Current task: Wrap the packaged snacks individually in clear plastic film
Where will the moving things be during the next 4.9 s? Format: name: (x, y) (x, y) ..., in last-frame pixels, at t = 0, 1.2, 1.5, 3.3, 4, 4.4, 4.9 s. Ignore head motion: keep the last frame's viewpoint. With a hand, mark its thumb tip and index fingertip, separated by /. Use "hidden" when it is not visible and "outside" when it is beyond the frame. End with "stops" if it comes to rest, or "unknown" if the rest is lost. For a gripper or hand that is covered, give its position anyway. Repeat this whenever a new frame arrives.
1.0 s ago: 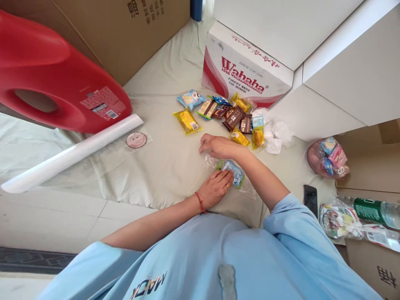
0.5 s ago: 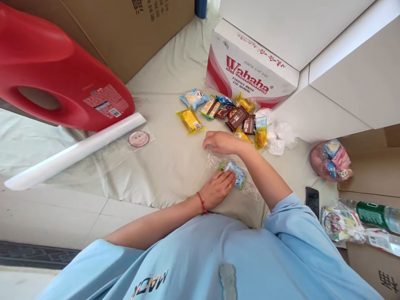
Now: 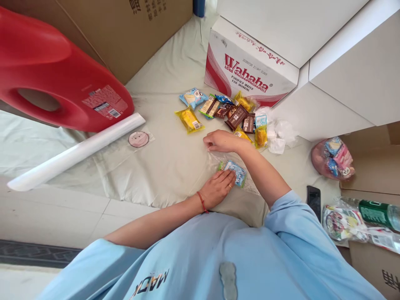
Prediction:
clear plastic film sheet: (229, 169) (234, 164) (234, 164) (234, 176) (244, 178) (243, 182) (242, 176)
left hand: (230, 185)/(236, 177) (213, 166)/(216, 162) (216, 174)/(224, 169) (214, 146)/(201, 136) (236, 179)/(239, 174) (229, 186)/(240, 174) (231, 186)/(240, 176)
right hand: (209, 149)/(209, 150) (237, 175)/(231, 170) (236, 172)/(230, 169) (229, 186)/(223, 183) (234, 190)/(226, 187) (257, 183)/(257, 178) (248, 174)/(250, 178)

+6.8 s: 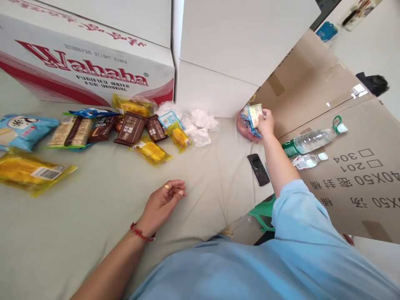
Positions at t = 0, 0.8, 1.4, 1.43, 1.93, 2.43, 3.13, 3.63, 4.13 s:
left hand: (186, 191)/(184, 185) (182, 191)/(185, 186) (183, 191)/(185, 186) (183, 191)/(185, 186) (182, 191)/(185, 185) (172, 188)/(181, 185) (163, 179)/(156, 174) (163, 180)/(158, 182) (139, 176)/(147, 179)
right hand: (258, 117)/(258, 113) (254, 136)/(252, 132) (251, 122)/(249, 120) (250, 121)/(248, 119) (249, 121)/(248, 121) (241, 117)/(240, 118) (169, 173)/(169, 174) (168, 179)/(172, 172) (184, 164)/(188, 166)

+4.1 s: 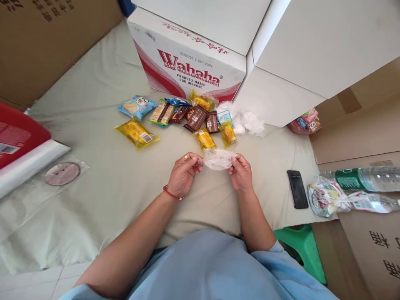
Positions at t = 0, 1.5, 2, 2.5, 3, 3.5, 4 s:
clear plastic film sheet: (218, 159) (212, 159) (219, 165) (226, 158) (217, 173) (229, 180) (213, 193)
left hand: (199, 156)/(200, 160) (202, 160)/(196, 155) (198, 165)/(196, 155) (199, 157)/(194, 156) (205, 170)/(203, 173) (191, 153)/(185, 156) (189, 160)/(184, 148)
right hand: (232, 157)/(232, 160) (225, 161)/(224, 161) (246, 155)/(247, 158) (262, 159)/(264, 158) (218, 159)/(213, 155) (235, 214)/(226, 213) (240, 191)/(250, 172)

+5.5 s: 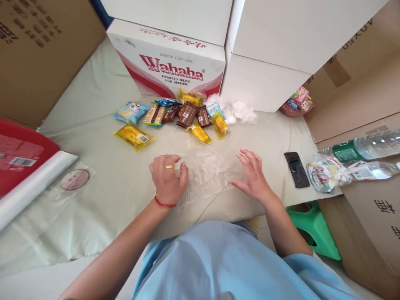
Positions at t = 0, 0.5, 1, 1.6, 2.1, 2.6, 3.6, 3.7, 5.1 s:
clear plastic film sheet: (205, 173) (214, 181) (217, 182) (207, 185) (207, 185) (207, 185) (209, 162) (206, 159) (204, 165)
yellow cake packet: (200, 133) (200, 133) (200, 133) (208, 114) (212, 164) (209, 168) (212, 167) (212, 167) (206, 168)
left hand: (184, 164)/(182, 158) (184, 190)/(188, 178) (208, 172)/(209, 159) (205, 171)/(209, 159) (194, 164)/(200, 151) (194, 163)/(199, 154) (176, 160)/(176, 161) unknown
right hand: (230, 179)/(236, 155) (237, 155)/(239, 160) (244, 144)/(243, 145) (205, 122)/(208, 112) (213, 173)/(206, 158) (218, 170)/(206, 166) (238, 170)/(234, 172) (239, 153)/(236, 151) (215, 172)/(205, 173)

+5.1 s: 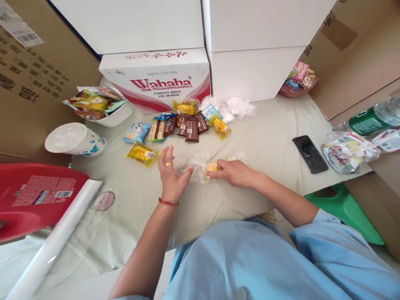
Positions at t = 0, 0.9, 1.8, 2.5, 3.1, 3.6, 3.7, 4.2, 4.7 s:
clear plastic film sheet: (209, 168) (225, 165) (207, 167) (221, 156) (218, 156) stops
yellow cake packet: (212, 170) (216, 167) (207, 167) (220, 156) (216, 156) stops
white paper cup with blue print: (74, 140) (74, 140) (74, 140) (71, 135) (201, 179) (209, 191) (208, 192) (206, 189) (212, 188)
crumpled wad of plastic film: (69, 139) (69, 139) (69, 139) (156, 169) (202, 185) (218, 141) (222, 132) (238, 89) (210, 100)
left hand: (193, 167)/(181, 148) (211, 176)/(212, 173) (212, 185)/(221, 175) (90, 139)/(86, 143) (193, 200)/(200, 203) (195, 204)/(204, 203) (192, 204)/(202, 203) (192, 203)/(201, 202) (199, 207)/(211, 204)
right hand: (222, 173)/(213, 176) (217, 179)/(212, 180) (214, 169)/(209, 170) (227, 160)/(222, 152) (231, 149)/(226, 146) (203, 194)/(202, 195) (201, 194)/(201, 196) (227, 103)/(234, 81) (235, 206)/(227, 200)

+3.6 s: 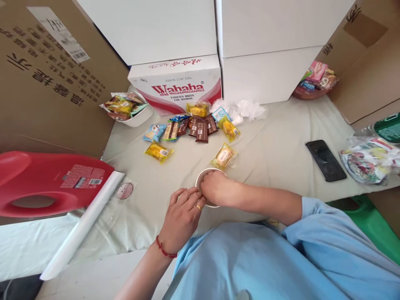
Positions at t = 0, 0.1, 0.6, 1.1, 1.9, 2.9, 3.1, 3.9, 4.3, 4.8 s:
white paper cup with blue print: (211, 187) (210, 189) (212, 186) (219, 189) (353, 12) hidden hidden hidden hidden hidden
crumpled wad of plastic film: (224, 144) (228, 136) (246, 92) (220, 104) stops
white plastic tub: (134, 115) (134, 115) (134, 115) (134, 115) (134, 115) (136, 113) (137, 112) (138, 127) (175, 112) (258, 164)
bunch of assorted snack packets: (123, 105) (123, 105) (123, 105) (123, 105) (123, 105) (120, 108) (122, 107) (126, 112) (145, 118) (175, 129)
left hand: (200, 201)/(208, 201) (198, 201)/(206, 201) (197, 200)/(206, 200) (203, 204)/(215, 202) (198, 206)/(202, 200) (146, 124)/(142, 119) (144, 129)/(141, 121) (135, 137)/(135, 137) (158, 122)/(154, 129) (227, 163)/(233, 162)
right hand: (209, 193)/(208, 194) (207, 192)/(207, 194) (234, 106)/(242, 85) (238, 206)/(230, 200) (340, 31)/(363, 17) (287, 181)/(283, 177) (288, 181)/(282, 177) (287, 181)/(282, 177) (288, 180)/(283, 177) (312, 181)/(287, 163)

